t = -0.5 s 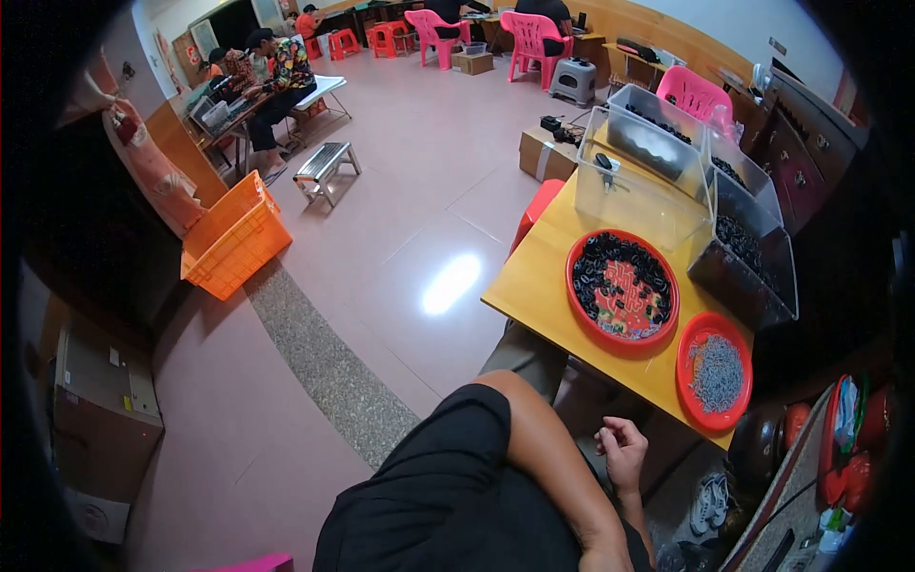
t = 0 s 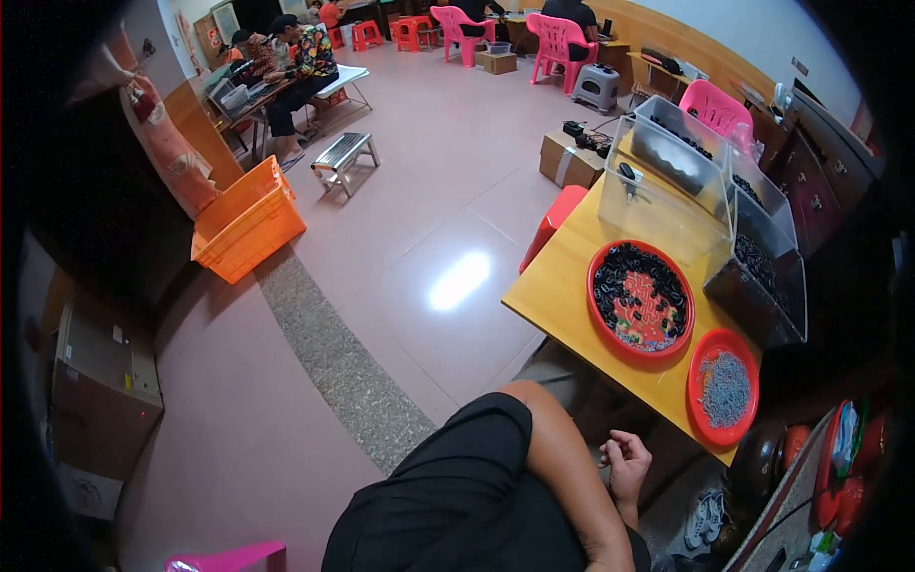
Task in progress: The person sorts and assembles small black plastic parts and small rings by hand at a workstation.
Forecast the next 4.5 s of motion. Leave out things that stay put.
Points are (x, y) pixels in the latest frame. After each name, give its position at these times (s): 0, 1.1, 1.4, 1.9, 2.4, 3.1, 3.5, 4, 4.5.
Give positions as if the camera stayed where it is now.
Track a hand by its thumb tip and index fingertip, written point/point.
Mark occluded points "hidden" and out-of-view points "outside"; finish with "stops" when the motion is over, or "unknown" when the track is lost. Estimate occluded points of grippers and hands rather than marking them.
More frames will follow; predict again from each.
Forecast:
left hand: outside (588, 533)/(612, 569) (627, 359)/(637, 344) (570, 283)/(572, 270) (568, 293)/(570, 282) (570, 293)/(574, 287) (577, 292)/(580, 286) (577, 291)/(580, 284) (575, 286)/(579, 279)
right hand: (610, 440)/(611, 432) (673, 435)/(679, 425) (765, 352)/(769, 342) (750, 281)/(748, 295) (743, 268)/(740, 260) (773, 279)/(774, 271) (665, 338)/(667, 331) (641, 306)/(639, 305) (655, 311)/(655, 310)

